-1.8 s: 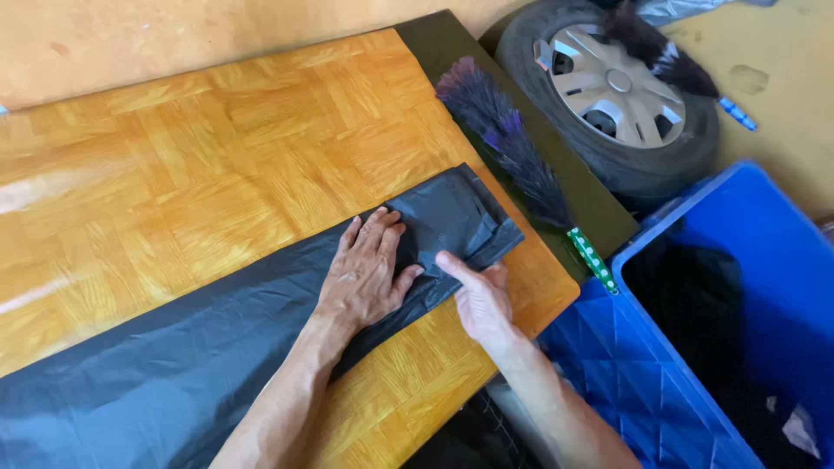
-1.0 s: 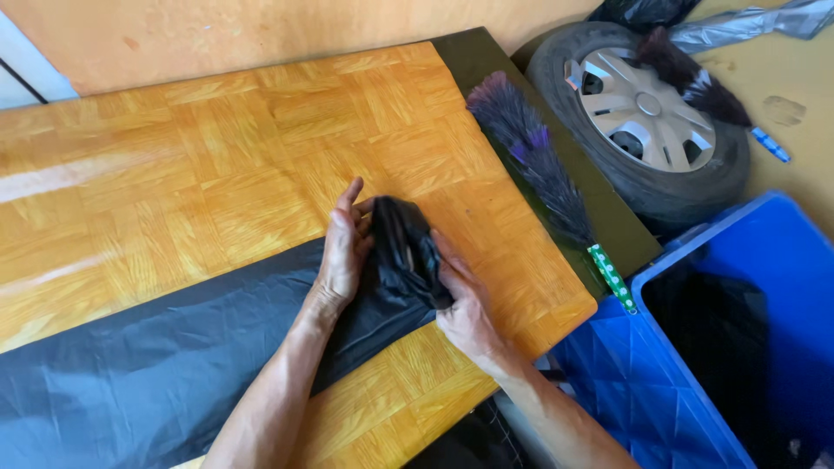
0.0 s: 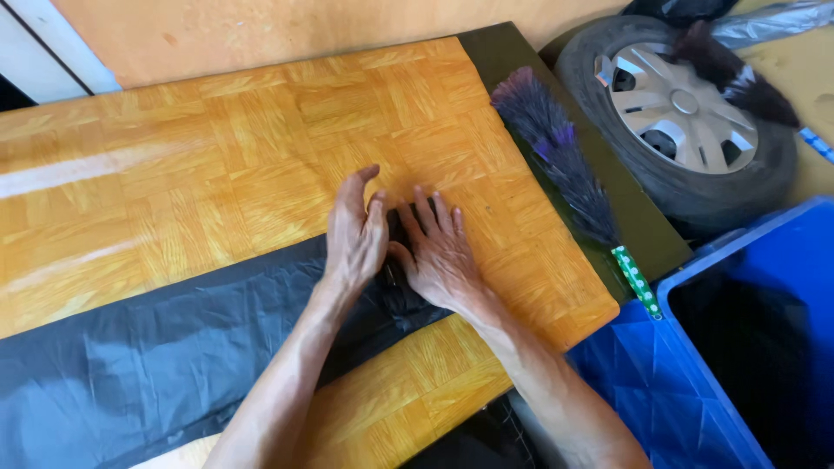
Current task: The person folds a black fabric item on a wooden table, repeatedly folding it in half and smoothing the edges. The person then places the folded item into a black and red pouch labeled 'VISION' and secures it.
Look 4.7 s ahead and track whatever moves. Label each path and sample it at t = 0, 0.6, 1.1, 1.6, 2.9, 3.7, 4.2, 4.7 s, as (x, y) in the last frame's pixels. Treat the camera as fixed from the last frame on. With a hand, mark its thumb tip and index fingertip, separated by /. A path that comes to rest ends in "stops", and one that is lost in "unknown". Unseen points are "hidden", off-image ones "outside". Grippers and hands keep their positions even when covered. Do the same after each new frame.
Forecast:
long black folded fabric: (189, 354) (188, 350) (204, 341) (199, 344) (194, 343) (209, 328) (200, 338) (240, 333)
left hand: (377, 192)/(377, 165) (392, 279)/(382, 237) (396, 280)/(379, 238) (400, 283)/(374, 242) (361, 280)/(360, 226) (398, 288)/(391, 237) (381, 279)/(354, 214) (420, 302)/(436, 258)
right hand: (389, 247)/(399, 201) (386, 252)/(396, 205) (444, 212)/(442, 183) (413, 239)/(415, 202) (398, 246)/(403, 207) (411, 264)/(412, 221) (441, 296)/(438, 229) (490, 239)/(497, 224)

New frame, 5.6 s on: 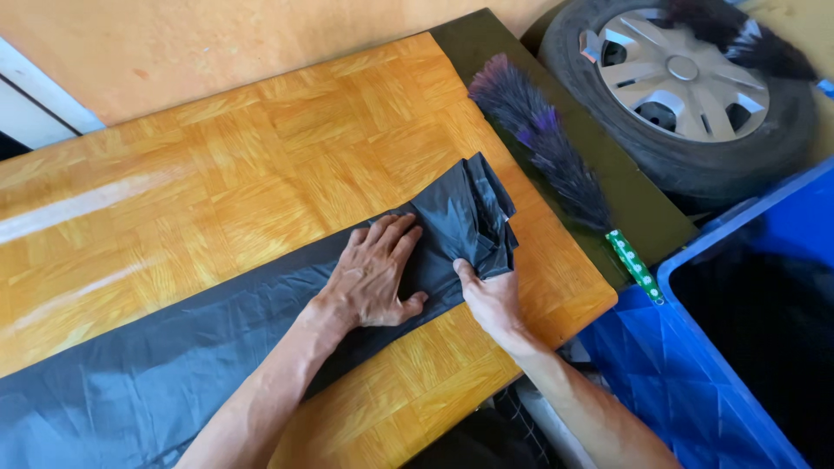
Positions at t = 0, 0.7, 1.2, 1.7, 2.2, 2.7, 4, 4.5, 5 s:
long black folded fabric: (228, 349) (205, 364) (177, 377) (164, 381) (167, 382) (169, 382) (189, 370) (171, 384) (181, 381)
left hand: (420, 304)/(419, 229) (404, 267)/(413, 227) (367, 247)/(341, 227) (358, 255)/(323, 231) (382, 334)/(363, 309) (374, 331)/(366, 294) (385, 297)/(360, 255) (380, 300)/(359, 256) (367, 321)/(337, 263)
right hand: (462, 258)/(467, 236) (449, 276)/(452, 271) (448, 307)/(403, 259) (376, 263)/(372, 225) (379, 260)/(370, 221) (371, 273)/(362, 227) (398, 201)/(403, 203) (347, 262)/(352, 228) (345, 276)/(335, 234)

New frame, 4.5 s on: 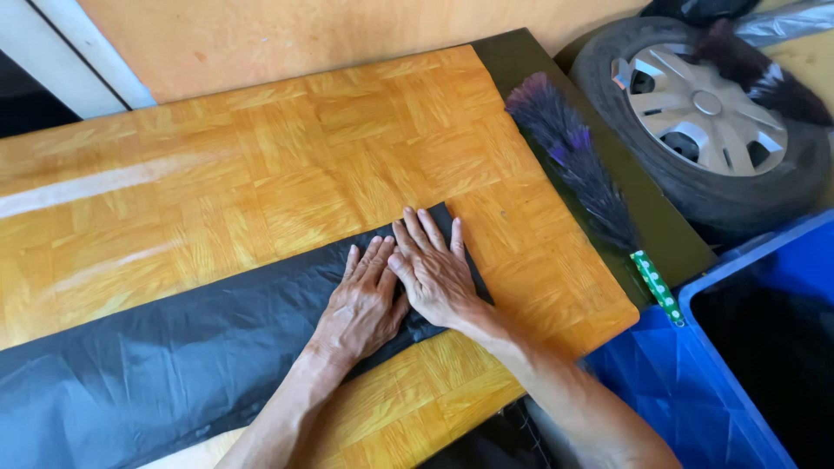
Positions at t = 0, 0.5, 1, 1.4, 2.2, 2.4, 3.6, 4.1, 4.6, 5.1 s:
long black folded fabric: (215, 358) (225, 356) (227, 349) (233, 354) (231, 354) (232, 353) (263, 350) (268, 319) (263, 315) (257, 317)
left hand: (417, 296)/(400, 252) (405, 314)/(379, 256) (321, 355)/(280, 305) (329, 373)/(290, 319) (320, 371)/(259, 279) (298, 361)/(211, 290) (152, 366)/(53, 348) outside outside outside
right hand: (391, 256)/(395, 224) (386, 269)/(380, 229) (368, 295)/(378, 229) (366, 309)/(364, 242) (344, 303)/(352, 241) (345, 307)/(349, 243) (344, 308)/(350, 249) (346, 300)/(355, 242) stops

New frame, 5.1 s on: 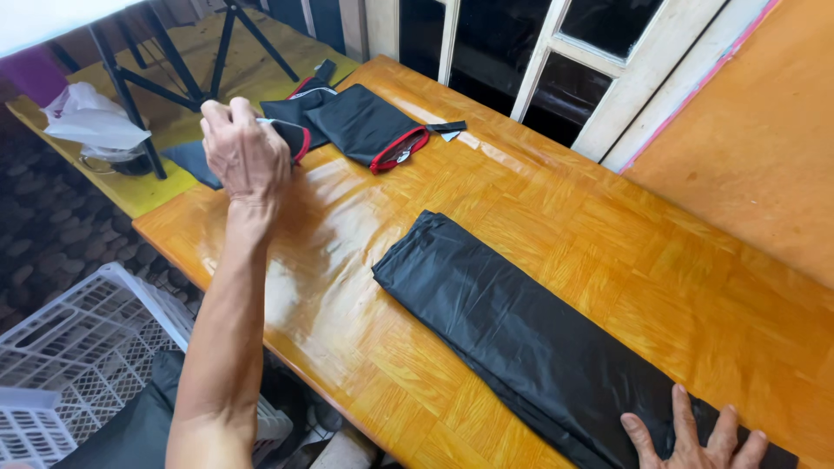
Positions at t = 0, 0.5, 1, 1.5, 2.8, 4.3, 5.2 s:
long black folded fabric: (547, 341) (543, 369) (555, 354) (561, 357) (545, 352) (513, 339) (499, 323)
black and red VISION pouch: (261, 146) (615, 238) (737, 332) (774, 371) (745, 358) (734, 353) (734, 353)
left hand: (250, 125)/(249, 121) (579, 192)/(601, 194) (671, 311)/(671, 283) (738, 369)/(703, 305) (698, 363)/(698, 308) (637, 433)/(652, 415) (668, 429)/(649, 410)
right hand: (623, 416)/(679, 390) (620, 422)/(670, 393) (642, 418)/(698, 394) (642, 422)/(706, 397) (633, 418)/(719, 411) outside (721, 465)/(794, 468)

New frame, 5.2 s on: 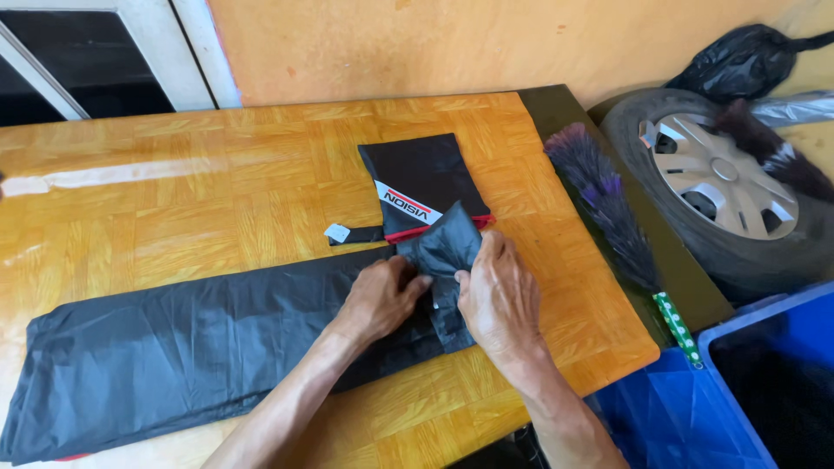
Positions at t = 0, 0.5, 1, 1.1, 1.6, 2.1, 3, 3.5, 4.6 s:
long black folded fabric: (248, 341) (241, 344) (227, 345) (231, 344) (236, 336) (227, 337) (341, 317) (361, 307) (358, 305)
left hand: (426, 282)/(412, 277) (400, 290)/(401, 291) (382, 230)/(400, 268) (408, 229)/(398, 272) (366, 284)/(352, 263) (351, 277)/(324, 249) (434, 278)/(403, 236) (440, 282)/(432, 252) (431, 288)/(432, 255)
right hand: (459, 278)/(484, 243) (444, 338)/(463, 282) (423, 331)/(431, 298) (434, 357)/(410, 301) (394, 298)/(405, 249) (375, 314)/(388, 258) (466, 251)/(471, 243) (444, 281)/(476, 235) (500, 235)/(488, 239)

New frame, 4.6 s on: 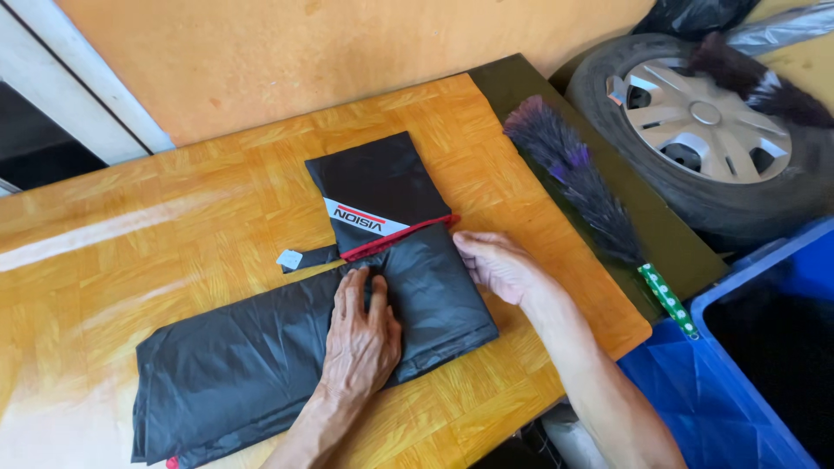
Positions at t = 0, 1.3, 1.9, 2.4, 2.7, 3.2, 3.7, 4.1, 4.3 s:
left hand: (385, 311)/(379, 277) (423, 327)/(391, 272) (407, 334)/(358, 277) (405, 379)/(365, 321) (410, 392)/(375, 314) (408, 379)/(381, 313) (406, 379)/(378, 314) (408, 378)/(378, 315) (410, 380)/(391, 316)
right hand: (454, 239)/(445, 244) (440, 249)/(447, 227) (385, 315)/(389, 262) (377, 328)/(379, 268) (380, 323)/(376, 269) (411, 279)/(429, 226) (430, 233)/(426, 239) (420, 238)/(433, 245) (419, 239)/(427, 246)

